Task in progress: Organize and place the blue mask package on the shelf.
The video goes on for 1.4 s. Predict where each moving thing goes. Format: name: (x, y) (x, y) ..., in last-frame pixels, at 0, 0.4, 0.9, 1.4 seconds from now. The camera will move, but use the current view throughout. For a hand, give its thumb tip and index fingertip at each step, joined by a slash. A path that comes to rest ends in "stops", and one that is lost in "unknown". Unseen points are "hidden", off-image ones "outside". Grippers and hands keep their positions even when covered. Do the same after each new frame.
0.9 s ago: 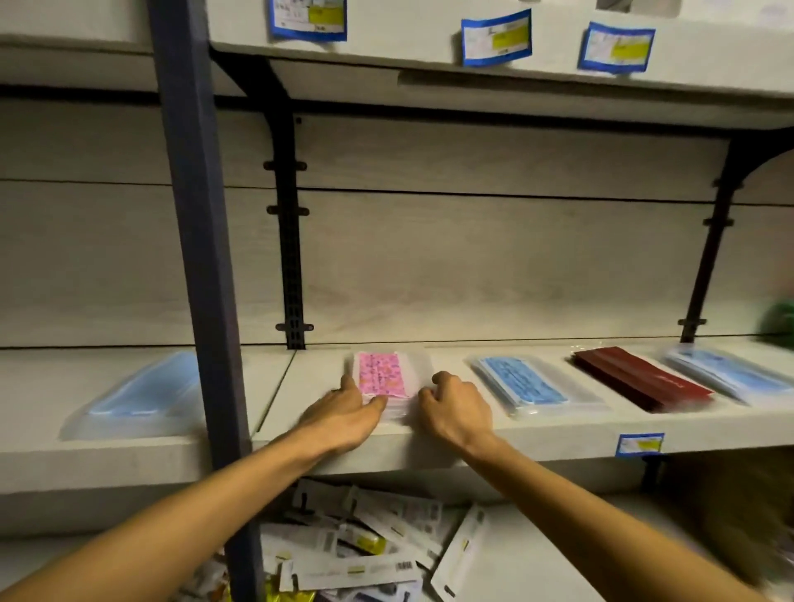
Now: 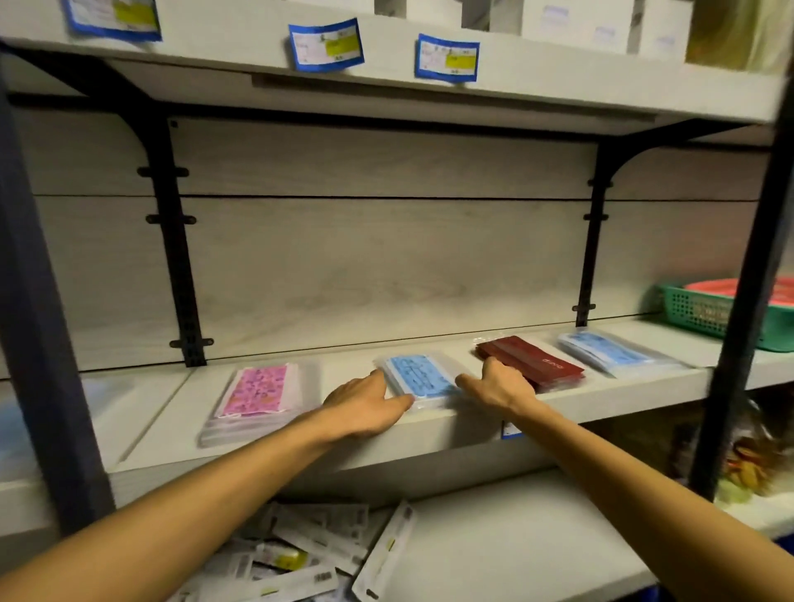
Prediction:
blue patterned mask package: (419, 376) (415, 376) (401, 373) (401, 373)
left hand: (411, 392)/(387, 375) (408, 388)/(387, 378) (495, 356)/(465, 353) (532, 366)/(530, 374)
right hand: (461, 376)/(483, 375) (455, 382)/(461, 384) (543, 324)/(553, 336) (541, 358)/(550, 368)

